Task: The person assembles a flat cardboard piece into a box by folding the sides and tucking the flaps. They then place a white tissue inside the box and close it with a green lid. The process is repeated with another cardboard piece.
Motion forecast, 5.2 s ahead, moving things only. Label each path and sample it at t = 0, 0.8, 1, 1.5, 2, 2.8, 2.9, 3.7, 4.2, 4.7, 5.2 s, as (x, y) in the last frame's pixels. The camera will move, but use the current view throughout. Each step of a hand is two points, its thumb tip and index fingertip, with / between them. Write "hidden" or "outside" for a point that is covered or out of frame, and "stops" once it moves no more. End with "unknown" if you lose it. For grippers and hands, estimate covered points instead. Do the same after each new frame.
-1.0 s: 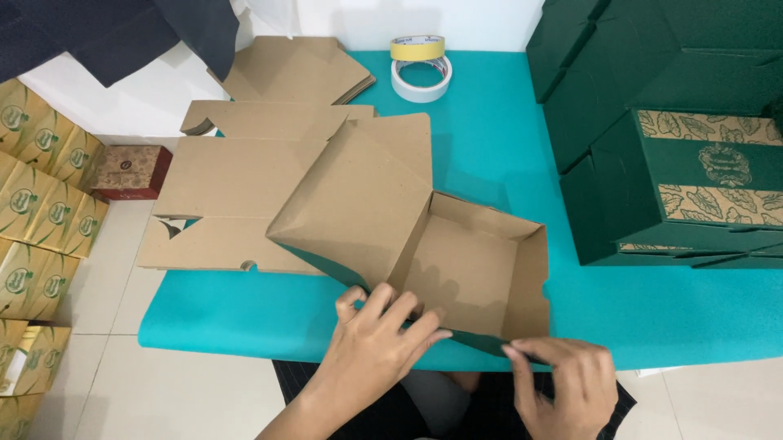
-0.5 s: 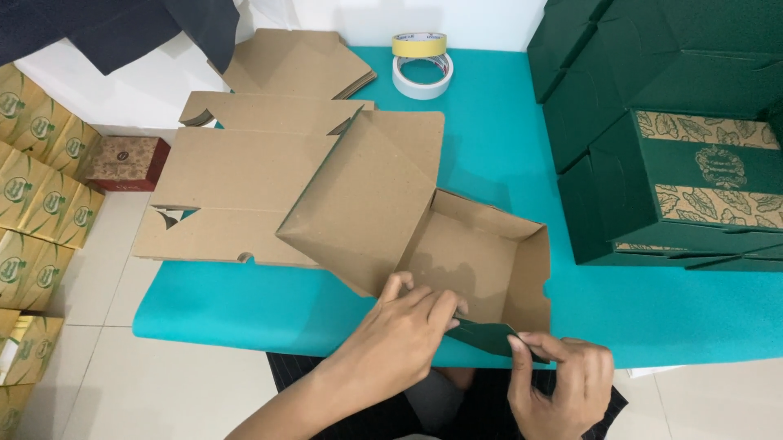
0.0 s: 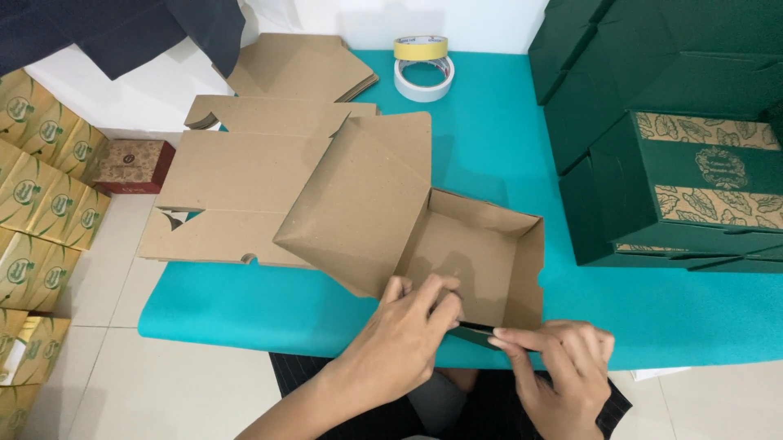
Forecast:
green and brown cardboard box: (422, 242) (402, 235) (403, 233) (397, 233) (396, 234) (393, 238) (393, 238) (387, 239) (385, 241) (396, 241) (394, 241)
left hand: (424, 327)/(447, 321) (402, 307)/(407, 308) (407, 306)/(414, 306) (372, 301)/(380, 294) (334, 314)/(349, 308) (393, 328)/(400, 316) (382, 325)/(395, 314) (384, 330)/(406, 308) (377, 330)/(407, 310) (394, 325)/(419, 315) (392, 316)/(412, 308)
right hand: (495, 331)/(500, 334) (493, 334)/(489, 329) (485, 324)/(479, 318) (481, 321)/(470, 311) (481, 320)/(470, 309) (452, 318)/(453, 317) (454, 317)/(455, 318) (448, 332)/(441, 322) (453, 335)/(435, 316) (477, 332)/(461, 336) (489, 344)/(463, 334)

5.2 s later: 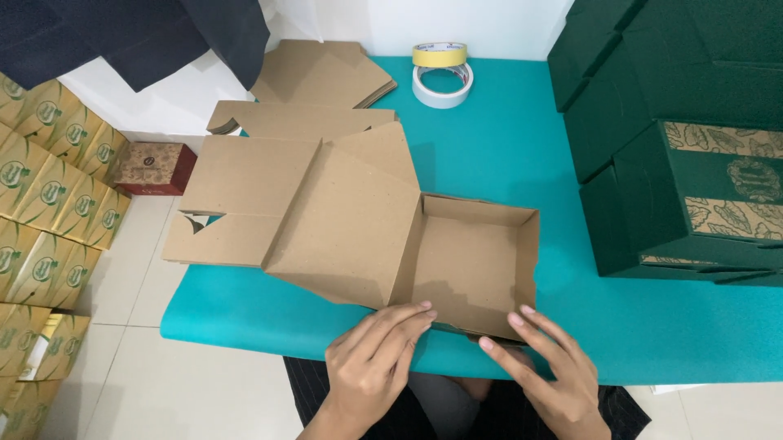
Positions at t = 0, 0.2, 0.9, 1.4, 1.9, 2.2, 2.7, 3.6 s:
green and brown cardboard box: (414, 247) (413, 245) (418, 247) (452, 232) (457, 239) (457, 239) (459, 258) (461, 285)
left hand: (414, 323)/(433, 316) (416, 325)/(439, 316) (460, 347)/(474, 318) (422, 305)/(427, 304) (340, 244)/(362, 229) (381, 148)/(383, 130) (368, 218)/(372, 200) (374, 314)/(382, 261)
right hand: (508, 353)/(482, 342) (506, 360)/(487, 346) (503, 349)/(480, 331) (542, 284)/(523, 260) (560, 308)/(555, 268) (563, 164)/(603, 109) (567, 226)/(585, 169) (556, 333)/(514, 284)

